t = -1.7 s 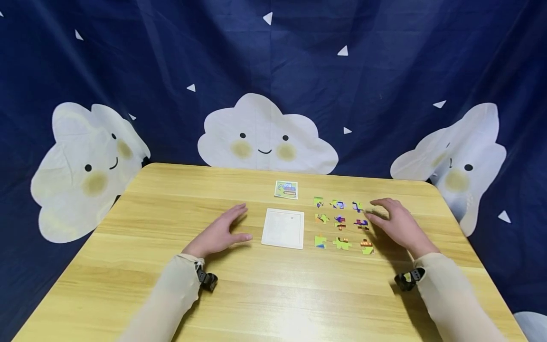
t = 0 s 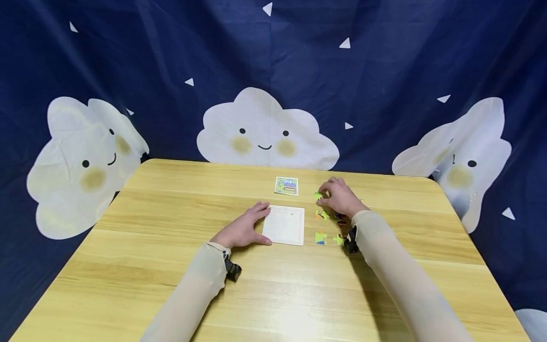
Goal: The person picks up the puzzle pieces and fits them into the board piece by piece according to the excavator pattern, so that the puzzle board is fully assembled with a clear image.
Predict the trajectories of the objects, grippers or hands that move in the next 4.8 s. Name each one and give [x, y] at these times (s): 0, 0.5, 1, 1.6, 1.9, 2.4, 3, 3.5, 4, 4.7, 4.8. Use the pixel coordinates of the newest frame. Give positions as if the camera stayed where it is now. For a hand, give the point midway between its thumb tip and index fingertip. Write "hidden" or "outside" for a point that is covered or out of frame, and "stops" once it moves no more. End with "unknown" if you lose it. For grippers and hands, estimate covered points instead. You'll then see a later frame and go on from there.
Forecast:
green corner puzzle piece with excavator arm: [319, 198] [319, 197] [320, 196] [306, 200] [294, 206] [281, 210] [274, 211] stops
right hand: [317, 199] [318, 198] [320, 195] [308, 196] [296, 202] [284, 206] [276, 209] stops

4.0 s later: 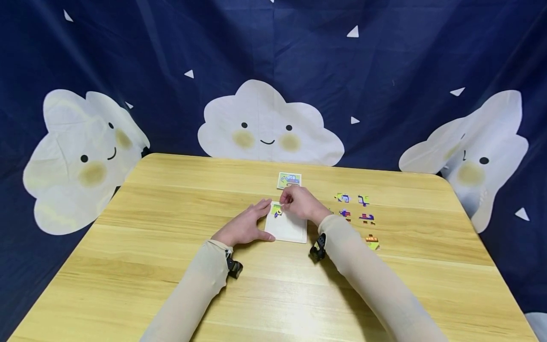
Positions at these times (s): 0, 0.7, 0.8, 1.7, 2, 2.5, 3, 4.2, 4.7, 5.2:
puzzle piece with blue cab window: [343, 198] [343, 198] [343, 198] [343, 198] [343, 198] [343, 198] [342, 198] [337, 197] [319, 200] [301, 207]
right hand: [280, 207] [279, 208] [279, 208] [280, 208] [283, 207] [331, 191] [343, 197] [340, 192] [322, 196] [303, 202]

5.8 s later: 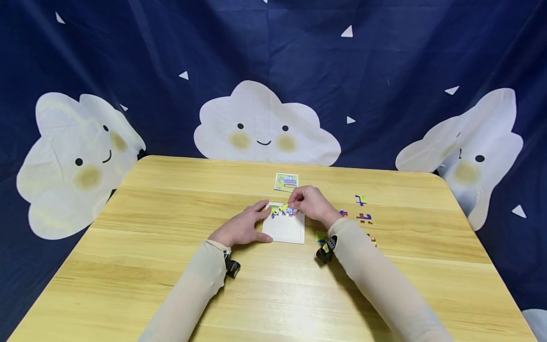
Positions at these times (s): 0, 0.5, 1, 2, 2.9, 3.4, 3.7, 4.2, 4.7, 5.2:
right hand: [288, 205] [284, 207] [284, 208] [282, 214] [279, 214] [278, 214] [279, 214] [282, 213] [292, 208] [338, 194]

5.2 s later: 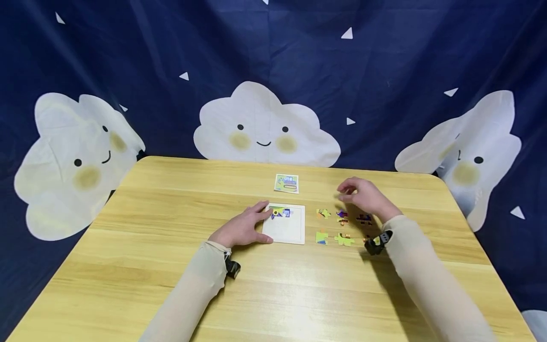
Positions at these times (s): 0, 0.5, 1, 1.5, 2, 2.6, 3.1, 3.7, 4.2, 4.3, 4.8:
green corner puzzle piece with purple edge: [361, 201] [361, 201] [361, 199] [364, 201] [350, 202] [326, 206] [307, 211] [296, 213] stops
right hand: [338, 195] [360, 198] [359, 200] [364, 197] [352, 197] [326, 201] [307, 206] [295, 210] stops

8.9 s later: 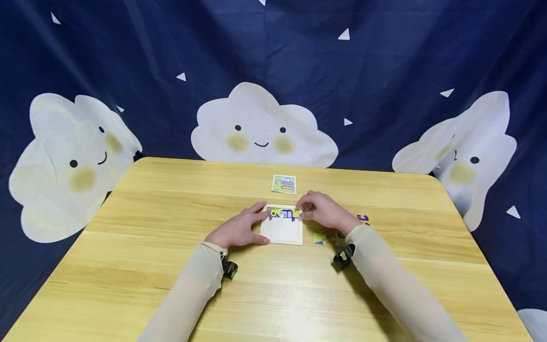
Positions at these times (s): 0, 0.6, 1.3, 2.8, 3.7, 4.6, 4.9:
green puzzle piece with orange bucket: hidden [322, 212] [318, 213] [272, 223] stops
right hand: [297, 213] [321, 213] [320, 210] [275, 220] stops

